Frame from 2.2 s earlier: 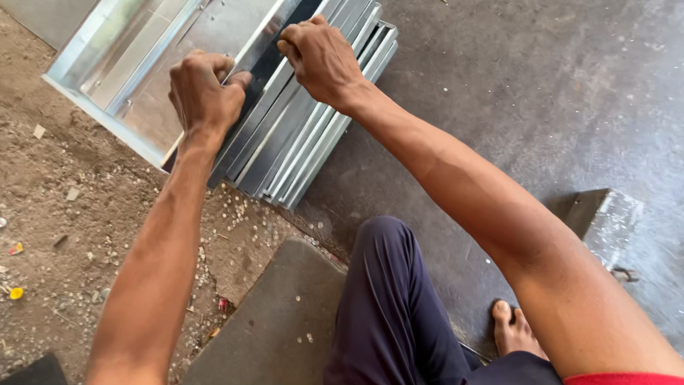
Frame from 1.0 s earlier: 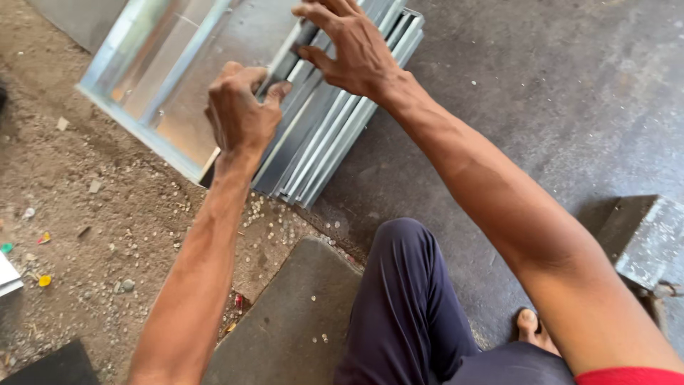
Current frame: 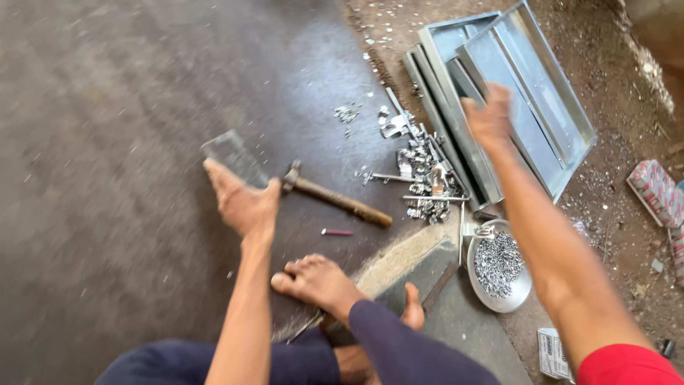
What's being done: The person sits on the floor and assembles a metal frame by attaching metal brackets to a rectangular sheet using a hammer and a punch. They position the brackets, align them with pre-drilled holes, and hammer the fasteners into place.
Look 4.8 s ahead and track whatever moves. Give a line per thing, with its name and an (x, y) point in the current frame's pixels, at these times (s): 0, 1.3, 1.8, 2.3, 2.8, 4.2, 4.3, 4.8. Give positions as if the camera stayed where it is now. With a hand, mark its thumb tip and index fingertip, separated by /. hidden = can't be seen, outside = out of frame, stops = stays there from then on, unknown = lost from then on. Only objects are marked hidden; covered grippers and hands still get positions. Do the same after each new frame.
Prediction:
wooden-handled hammer: (333, 197) (333, 197) (333, 197) (333, 197) (333, 197) (421, 242) (428, 236) (418, 244)
left hand: (277, 176)/(205, 158) (205, 302)/(195, 292) (215, 292)/(231, 295) (398, 228)/(394, 220) (301, 241)/(297, 233) (366, 221)/(368, 220) (369, 221)/(367, 218) (369, 222)/(373, 215)
right hand: (289, 286)/(279, 284) (334, 196)/(335, 200) (395, 199)/(399, 200) (409, 230)/(409, 219) (416, 165)/(417, 159) (434, 275)/(433, 262) (436, 271)/(434, 256) (430, 276)/(428, 265)

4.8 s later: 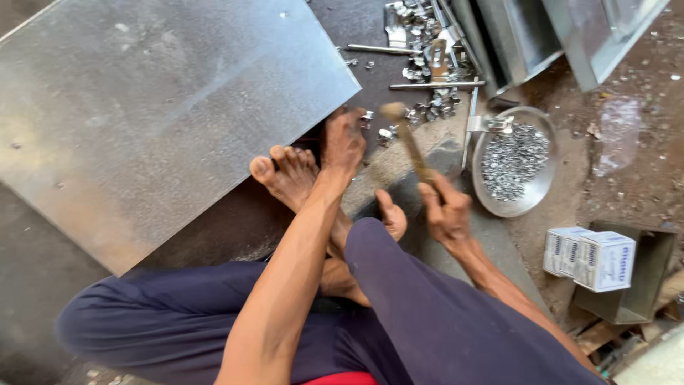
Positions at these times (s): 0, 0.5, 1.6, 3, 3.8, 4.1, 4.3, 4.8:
rectangular galvanized sheet panel: (171, 112) (171, 112) (171, 112) (128, 121) (86, 123) stops
wooden-handled hammer: (414, 152) (438, 193) (413, 202) stops
metal hasp latch with rod: (437, 80) (437, 80) (437, 80) (437, 80) (409, 125) (383, 25) (269, 88) (271, 43)
small metal saddle bracket: hidden hidden (121, 108) (121, 108) (121, 108) (121, 108) (133, 85) (167, 86)
small metal latch staple: hidden hidden (168, 140) (168, 140) (139, 96) (120, 122) stops
left hand: (359, 118)/(364, 108) (396, 115)/(408, 118) (45, 167)/outside (28, 165)/(36, 203) (142, 102)/(119, 69) (103, 107)/(90, 76) (190, 80)/(179, 63) (224, 85)/(209, 78)
right hand: (425, 185)/(425, 171) (460, 218)/(466, 200) (411, 95)/(431, 66) (305, 104)/(279, 83) (403, 102)/(421, 105) (404, 64)/(395, 51) (299, 91)/(291, 96) (290, 71)/(280, 70)

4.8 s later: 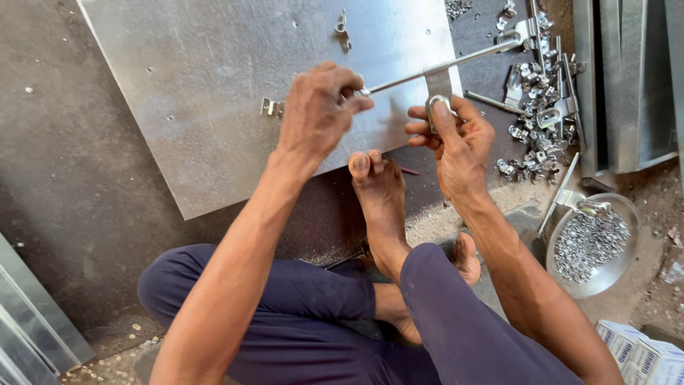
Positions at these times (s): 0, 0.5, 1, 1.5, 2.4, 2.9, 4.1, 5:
maroon marking pen: (409, 171) (409, 171) (409, 171) (409, 171) (409, 171) (409, 171) (409, 171) (363, 152)
metal hasp latch with rod: (438, 77) (396, 126) (354, 163) (347, 100) (309, 148) (320, 133) (326, 138) hidden
small metal saddle bracket: (361, 93) (376, 136) (340, 185) (303, 129) (277, 172) (297, 161) (318, 165) hidden
small metal saddle bracket: (342, 31) (346, 32) (354, 117) (345, 78) (307, 129) (315, 117) (305, 92) hidden
small metal latch staple: (273, 107) (273, 107) (273, 107) (255, 127) (327, 175) hidden (357, 133) (343, 127)
left hand: (372, 101)/(362, 91) (349, 24)/(348, 16) (356, 111)/(347, 96) (283, 114)/(282, 104) (312, 192)/(307, 168) (326, 212)/(320, 195) (304, 87)/(288, 88) unknown
right hand: (442, 105)/(428, 101) (421, 137)/(407, 133) (381, 161)/(368, 162) (378, 120)/(358, 112) (338, 161)/(321, 151) (345, 145)/(332, 136) (360, 143)/(344, 122) (358, 156)/(356, 147)

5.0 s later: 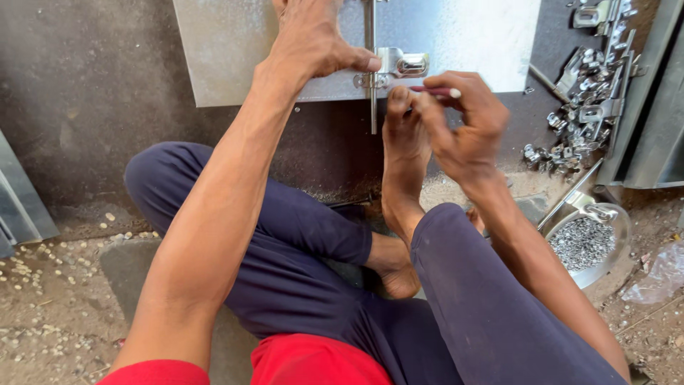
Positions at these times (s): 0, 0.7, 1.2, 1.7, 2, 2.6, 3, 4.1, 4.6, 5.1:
maroon marking pen: (434, 91) (391, 84) (370, 84) (435, 2) outside outside outside (436, 69) (422, 80) (420, 61)
metal hasp latch with rod: hidden (369, 57) (368, 55) (368, 57) (369, 55) (368, 55) (363, 50) (330, 145) stops
small metal saddle bracket: hidden (369, 78) (364, 78) (373, 79) (371, 79) (372, 78) (374, 78) (349, 133) stops
small metal saddle bracket: hidden hidden hidden outside outside outside outside (308, 156) stops
right hand: (426, 94)/(428, 83) (384, 86)/(384, 73) (365, 88)/(364, 74) (422, 13)/(417, 13) outside outside outside (427, 67)/(423, 61) (416, 81)/(417, 69) (417, 63)/(415, 54)

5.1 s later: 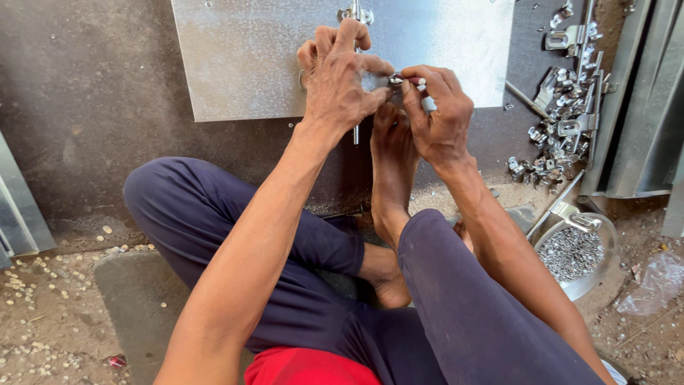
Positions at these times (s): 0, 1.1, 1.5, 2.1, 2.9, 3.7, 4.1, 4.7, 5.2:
rectangular galvanized sheet panel: (344, 53) (344, 53) (358, 45) (353, 55) (362, 62) stops
wooden-handled hammer: hidden hidden (489, 230) (492, 226) (496, 219) (471, 156) (441, 137) (597, 172) (464, 144)
steel punch: hidden hidden hidden hidden (323, 160) (373, 87) (373, 85) (389, 83) (377, 68)
maroon marking pen: (411, 80) (435, 141) stops
small metal latch staple: (395, 81) (460, 136) (473, 132) stops
left hand: (391, 99)/(390, 75) (290, 117)/(297, 117) (262, 62)/(286, 80) (281, 113)/(291, 109) (328, 176)/(331, 168) (369, 96)/(374, 79) (368, 89)/(371, 76) (388, 95)/(392, 79) (384, 83)/(388, 74)
right hand: (409, 81)/(407, 73) (460, 137)/(474, 125) (531, 74)/(521, 88) (492, 100)/(488, 110) (492, 236)/(506, 230) (479, 203)/(481, 174) (466, 193)/(467, 170) (512, 221)/(519, 193) (465, 199)/(468, 174)

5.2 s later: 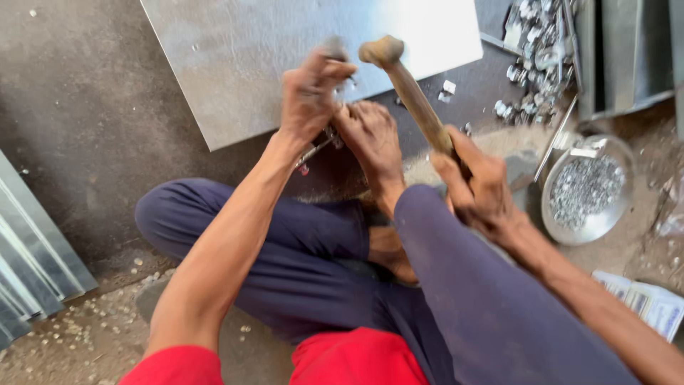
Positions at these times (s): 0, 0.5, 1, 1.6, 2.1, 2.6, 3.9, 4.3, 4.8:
wooden-handled hammer: (417, 105) (407, 102) (502, 73) (457, 82) (583, 118) (457, 63) (453, 14) (482, 17) (450, 25)
steel punch: (336, 56) (325, 66) (377, 41) (358, 24) (389, 60) (334, 40) (308, 18) (310, 12) (329, 8)
left hand: (345, 68)/(347, 58) (331, 74)/(332, 59) (375, 54)/(376, 41) (372, 47)/(374, 36) (382, 73)/(380, 64) (333, 58)/(337, 45) (313, 33)/(309, 5) (312, 27)/(309, 10) (333, 19)/(332, 3)
right hand: (442, 160)/(442, 135) (430, 154)/(435, 124) (495, 142)/(490, 121) (464, 148)/(462, 126) (360, 138)/(352, 123) (459, 116)/(463, 115) (454, 102)/(445, 82) (432, 108)/(428, 90) (473, 118)/(462, 102)

